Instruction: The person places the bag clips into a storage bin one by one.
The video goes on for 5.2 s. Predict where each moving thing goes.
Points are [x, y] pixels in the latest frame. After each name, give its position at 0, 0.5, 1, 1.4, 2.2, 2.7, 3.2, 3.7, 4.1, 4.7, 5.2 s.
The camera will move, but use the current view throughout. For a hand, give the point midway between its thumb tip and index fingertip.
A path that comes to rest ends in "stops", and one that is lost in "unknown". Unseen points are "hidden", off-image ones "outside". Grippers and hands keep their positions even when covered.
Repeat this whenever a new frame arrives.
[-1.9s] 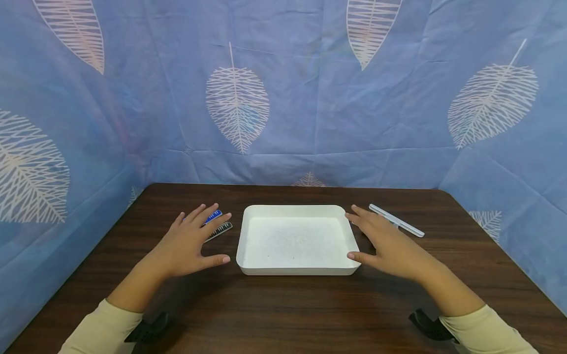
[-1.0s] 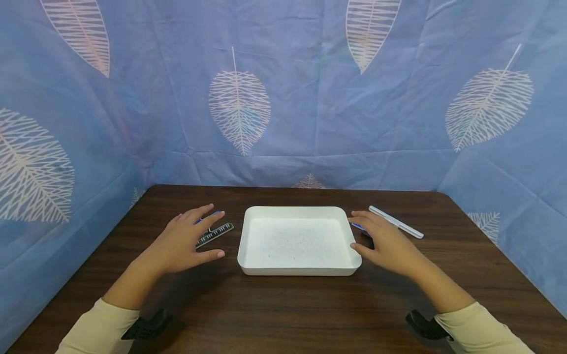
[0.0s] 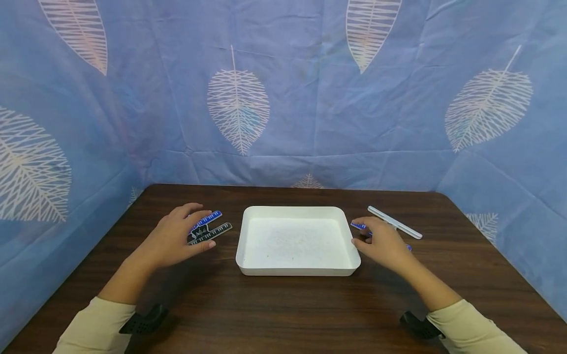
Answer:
black piano-pattern bag clip: [205, 235] [205, 235] [205, 235] [205, 235] [206, 233] [206, 234] [208, 232] [213, 228] [217, 225] [225, 223] [230, 223]
left hand: [219, 227] [215, 231] [210, 234] [209, 236] [209, 236] [209, 238] [212, 235] [216, 232] [221, 228] [229, 225] [234, 224]

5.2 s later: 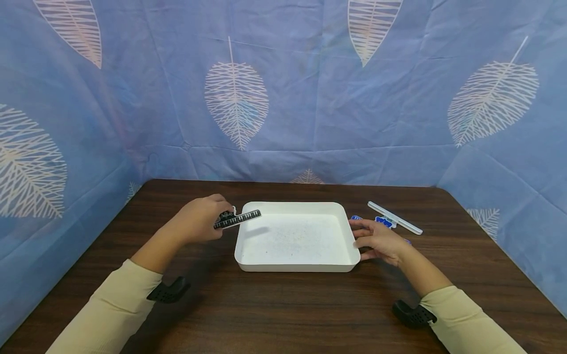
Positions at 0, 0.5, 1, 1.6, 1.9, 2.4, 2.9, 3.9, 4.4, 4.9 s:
black piano-pattern bag clip: [227, 220] [232, 219] [240, 220] [250, 222] [257, 224] [267, 225] [275, 228] [288, 228] stops
left hand: [233, 221] [238, 220] [246, 221] [257, 223] [263, 224] [273, 226] [280, 229] [294, 229] [294, 229] [296, 224]

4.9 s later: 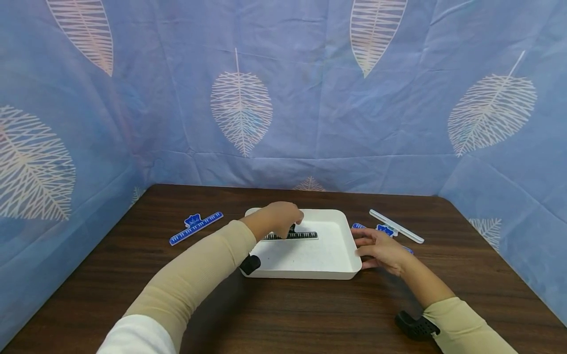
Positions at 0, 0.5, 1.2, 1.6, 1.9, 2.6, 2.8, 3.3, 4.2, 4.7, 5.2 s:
left hand: [298, 230] [299, 223] [293, 223] [290, 224] [286, 226] [273, 224] [268, 223] [252, 221] [230, 217] [221, 217] [214, 218]

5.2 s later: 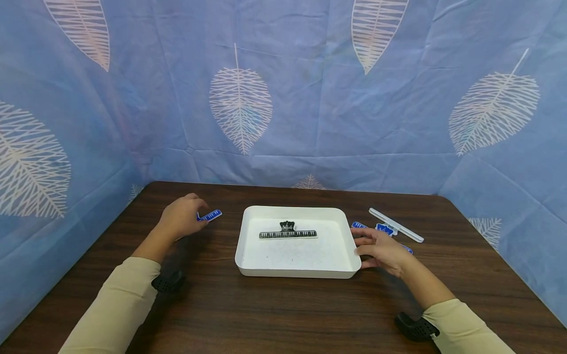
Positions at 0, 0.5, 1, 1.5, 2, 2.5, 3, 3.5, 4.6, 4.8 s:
blue piano-pattern bag clip: [204, 217] [204, 217] [202, 220] [203, 221] [203, 220] [202, 220] [204, 219] [207, 218] [223, 220] [226, 220]
left hand: [212, 216] [209, 216] [209, 220] [209, 222] [211, 222] [212, 222] [213, 222] [217, 221] [233, 223] [236, 224]

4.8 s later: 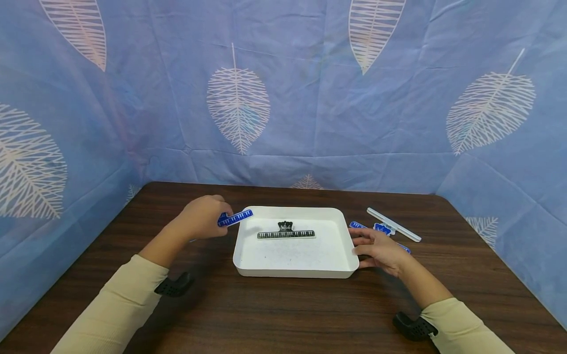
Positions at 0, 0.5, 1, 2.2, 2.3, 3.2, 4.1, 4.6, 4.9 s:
blue piano-pattern bag clip: [224, 220] [233, 223] [241, 226] [261, 235] [263, 236] [272, 242] [278, 247] stops
left hand: [234, 224] [244, 226] [252, 230] [270, 239] [271, 241] [281, 246] [286, 252] [289, 253] [293, 250]

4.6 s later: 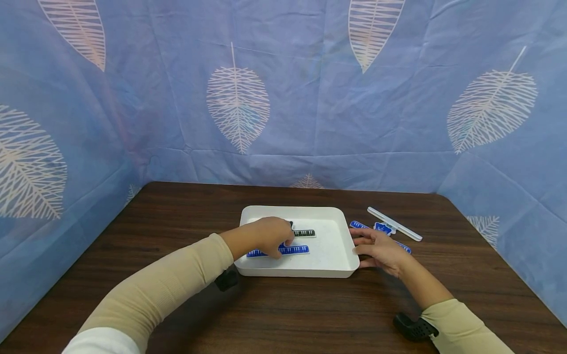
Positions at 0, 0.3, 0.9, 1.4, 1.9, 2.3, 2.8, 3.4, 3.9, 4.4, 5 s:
left hand: [289, 253] [293, 250] [291, 243] [287, 236] [275, 235] [265, 230] [249, 228] [238, 229] [237, 230] [245, 230] [246, 231]
right hand: [358, 239] [357, 239] [357, 239] [357, 239] [357, 240] [357, 241] [364, 239] [376, 239] [383, 235] [382, 238] [379, 246]

